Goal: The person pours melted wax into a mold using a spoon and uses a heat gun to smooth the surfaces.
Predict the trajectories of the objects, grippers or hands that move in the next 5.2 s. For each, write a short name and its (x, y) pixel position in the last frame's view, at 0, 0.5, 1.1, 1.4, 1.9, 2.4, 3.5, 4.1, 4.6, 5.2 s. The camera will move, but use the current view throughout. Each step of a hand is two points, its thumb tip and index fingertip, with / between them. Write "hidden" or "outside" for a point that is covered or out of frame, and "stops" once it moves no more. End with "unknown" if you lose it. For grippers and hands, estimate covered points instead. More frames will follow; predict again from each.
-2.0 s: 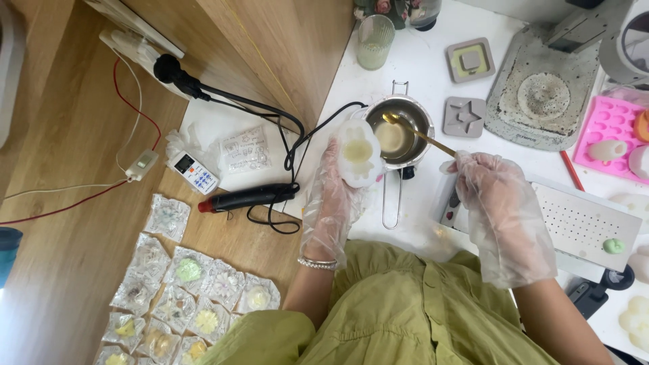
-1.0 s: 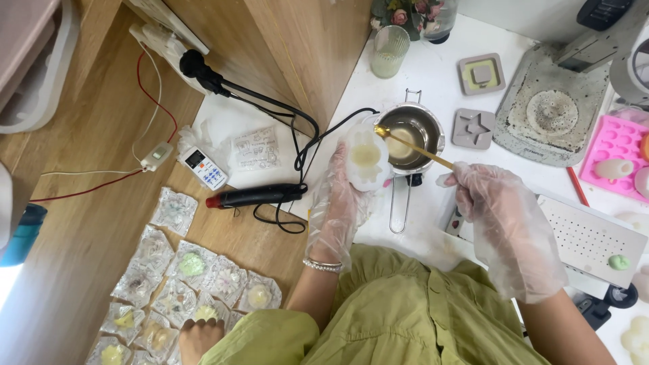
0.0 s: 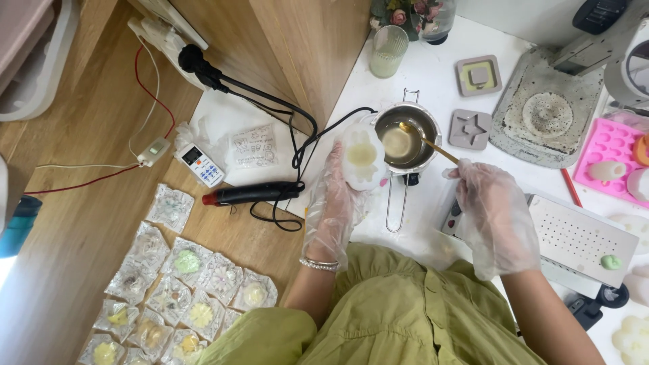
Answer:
long gold spoon: (434, 147) (413, 146) (410, 156) (411, 160) (432, 141) (418, 144) (436, 146) (416, 145) (421, 147) (425, 153)
translucent white flower-shaped silicone mold: (362, 157) (356, 157) (374, 150) (374, 153) (368, 153) (360, 154) stops
left hand: (335, 142)/(357, 131) (329, 144)/(349, 138) (346, 138)/(365, 131) (348, 136)/(368, 132) (341, 140)/(363, 135) (333, 141)/(353, 134) stops
right hand: (466, 158)/(454, 172) (443, 156)/(434, 168) (450, 187)/(441, 190) (448, 195)/(437, 192) (456, 158)/(444, 172) (453, 158)/(443, 169) (468, 170)/(454, 181) (446, 156)/(439, 171) (466, 164)/(456, 178) (461, 177)/(446, 187)

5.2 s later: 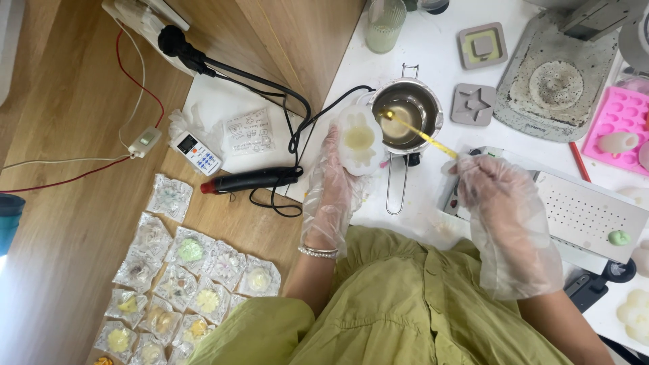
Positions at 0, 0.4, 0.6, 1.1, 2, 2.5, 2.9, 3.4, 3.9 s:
right hand: (463, 160)/(447, 171) (453, 139)/(441, 153) (446, 141)/(438, 155) (466, 145)/(456, 153) (467, 149)/(451, 167) (455, 137)/(446, 147) (476, 156)/(464, 168) (470, 168)/(456, 174) (453, 141)/(447, 153)

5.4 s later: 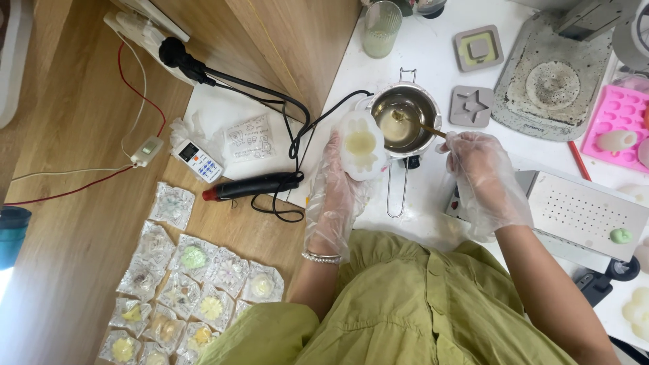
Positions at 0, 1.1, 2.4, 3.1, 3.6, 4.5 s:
long gold spoon: (423, 127) (408, 152) (418, 134) (411, 151) (425, 146) (416, 128)
right hand: (452, 133)/(440, 151) (447, 186)/(436, 188) (463, 148)/(457, 160) (446, 182)/(444, 180) (455, 184)/(451, 179) (449, 144)/(442, 158)

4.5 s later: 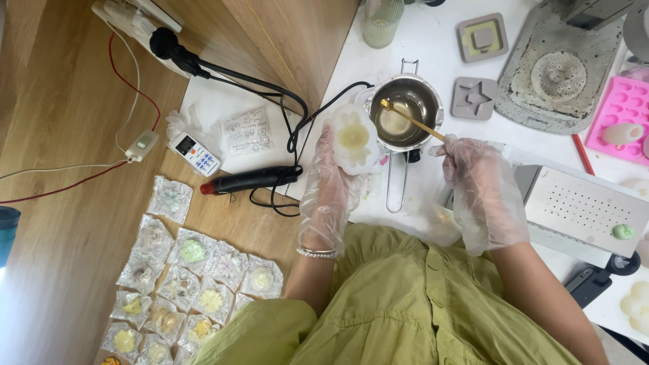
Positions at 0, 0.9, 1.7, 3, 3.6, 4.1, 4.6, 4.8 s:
long gold spoon: (416, 123) (421, 119) (418, 128) (421, 126) (416, 119) (397, 149) (460, 176) (507, 199)
translucent white flower-shaped silicone mold: (354, 139) (354, 135) (350, 138) (358, 143) (354, 141) (360, 135) (408, 145) (457, 162)
left hand: (324, 126)/(344, 117) (323, 123)/(342, 114) (320, 127)/(339, 121) (328, 131)/(349, 122) (325, 129)/(346, 117) (330, 122)/(350, 110) (382, 127)/(404, 123) (440, 140)/(453, 144)
right hand: (449, 139)/(443, 154) (462, 152)/(446, 160) (458, 147)/(451, 156) (450, 134)/(441, 151) (456, 133)/(448, 147) (437, 184)/(432, 183) (495, 225)/(492, 219) (537, 256)/(533, 250)

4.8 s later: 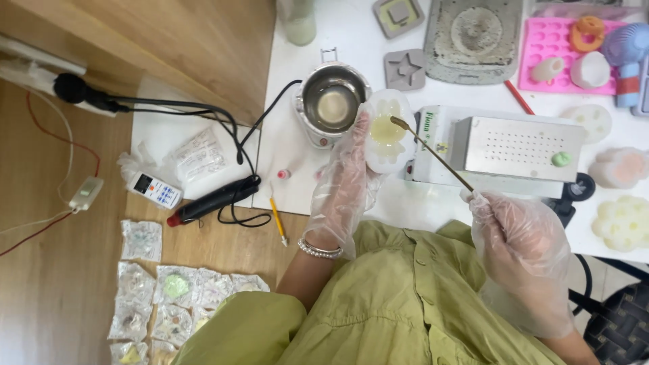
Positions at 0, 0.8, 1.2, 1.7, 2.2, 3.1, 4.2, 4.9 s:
long gold spoon: (435, 155) (520, 180) (511, 177) (511, 176) (533, 175) (546, 174) (405, 120) (364, 108)
translucent white flower-shaped silicone mold: (387, 131) (457, 147) (440, 151) (449, 144) (467, 148) (496, 147) (529, 162) (529, 162)
left hand: (361, 114)/(382, 115) (438, 173)/(445, 137) (420, 165)/(432, 138) (419, 166)/(435, 133) (452, 137)/(450, 125) (481, 140)/(465, 120) (410, 204)/(414, 192) (376, 193)/(371, 178)
right hand: (473, 203)/(469, 198) (559, 231)/(552, 223) (550, 225)/(539, 221) (541, 216)/(526, 219) (554, 227)/(552, 226) (550, 215)/(553, 218) (445, 144)/(433, 156) (405, 111)/(400, 129)

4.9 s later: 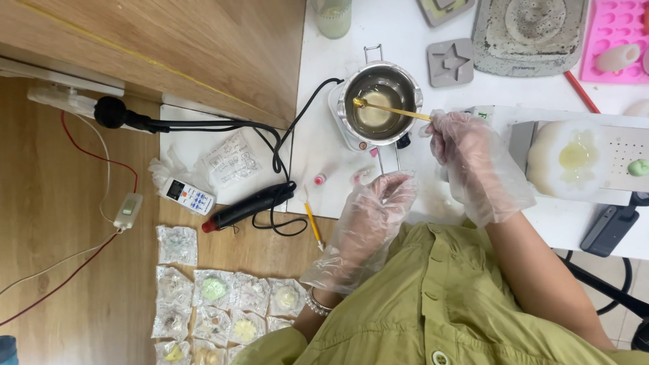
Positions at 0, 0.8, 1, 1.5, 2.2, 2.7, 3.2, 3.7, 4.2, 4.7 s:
long gold spoon: (396, 111) (644, 167) (639, 181) outside (431, 129) (410, 124) (511, 131) outside outside outside
left hand: (411, 197)/(405, 182) (486, 206)/(475, 197) (505, 209)/(492, 187) (574, 243)/(542, 154) (468, 235)/(448, 219) (488, 230)/(453, 217) (485, 223)/(463, 181) (628, 257)/(644, 193) (620, 219)/(604, 118) (585, 209)/(557, 137)
right hand: (439, 112)/(433, 131) outside outside outside (470, 136)/(456, 154) (444, 123)/(439, 149) (569, 155)/(555, 173) outside outside outside

